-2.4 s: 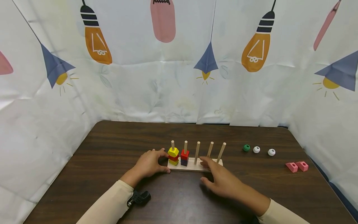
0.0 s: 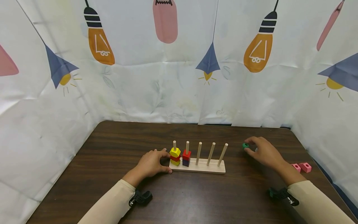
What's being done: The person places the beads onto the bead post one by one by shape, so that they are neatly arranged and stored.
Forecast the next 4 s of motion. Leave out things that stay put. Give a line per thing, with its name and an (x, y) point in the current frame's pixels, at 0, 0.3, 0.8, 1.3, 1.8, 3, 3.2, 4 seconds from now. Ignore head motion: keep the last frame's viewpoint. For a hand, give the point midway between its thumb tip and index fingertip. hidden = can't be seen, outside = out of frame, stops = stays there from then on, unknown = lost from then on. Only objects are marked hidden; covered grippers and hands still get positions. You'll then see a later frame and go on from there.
green round bead: (246, 146) (242, 145) (238, 140) (231, 136) (221, 136) (203, 141) (201, 141) (200, 146)
right hand: (242, 148) (239, 147) (235, 143) (227, 138) (216, 139) (197, 143) (195, 143) (194, 147)

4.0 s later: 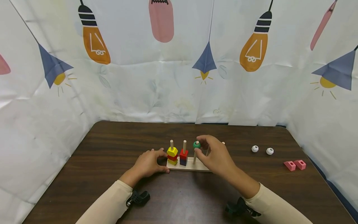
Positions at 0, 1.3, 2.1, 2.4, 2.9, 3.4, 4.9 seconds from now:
green round bead: (197, 145) (195, 158) (194, 162) stops
right hand: (191, 147) (195, 151) (195, 156) (197, 161) (206, 171) (221, 173) (250, 149)

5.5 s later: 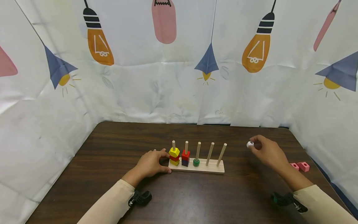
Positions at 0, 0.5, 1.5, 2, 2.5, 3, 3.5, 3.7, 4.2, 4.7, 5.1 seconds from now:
white round bead: (250, 145) (243, 140) (228, 136) (220, 136) (212, 138) (203, 139) (199, 142) (199, 143) (199, 146) (198, 151) (197, 157)
right hand: (246, 145) (239, 140) (223, 137) (216, 138) (207, 140) (198, 142) (193, 144) (193, 145) (193, 146) (199, 143) (198, 149)

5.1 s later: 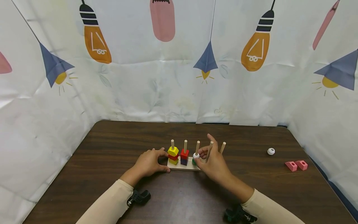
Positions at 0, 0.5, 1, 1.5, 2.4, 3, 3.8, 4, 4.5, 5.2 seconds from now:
white round bead: (271, 151) (271, 151) (271, 151) (271, 151) (271, 151) (271, 151) (269, 152) (264, 153) (246, 150) (233, 144)
right hand: (196, 148) (196, 151) (201, 163) (215, 170) (259, 149) (262, 149) (264, 153) (259, 153) (240, 150) (229, 146)

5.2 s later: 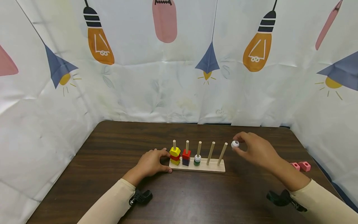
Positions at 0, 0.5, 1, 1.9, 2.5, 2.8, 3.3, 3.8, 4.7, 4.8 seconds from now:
white round bead: (235, 144) (228, 136) (216, 135) (202, 140) (200, 144) (199, 146) (199, 147) (198, 153) stops
right hand: (231, 146) (223, 137) (211, 137) (196, 142) (192, 146) (192, 148) (198, 141) (199, 146) (204, 164) (205, 168)

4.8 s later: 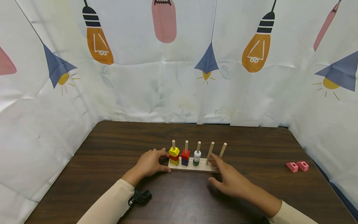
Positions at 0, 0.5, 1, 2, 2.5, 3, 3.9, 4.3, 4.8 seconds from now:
pink wedge-shaped bead: (293, 167) (293, 167) (293, 167) (290, 166) (280, 166) (265, 163) (234, 152) (232, 142) (226, 136)
right hand: (205, 168) (225, 174) (259, 166) (284, 165) (277, 164) (262, 164) (232, 155) (231, 146) (225, 140)

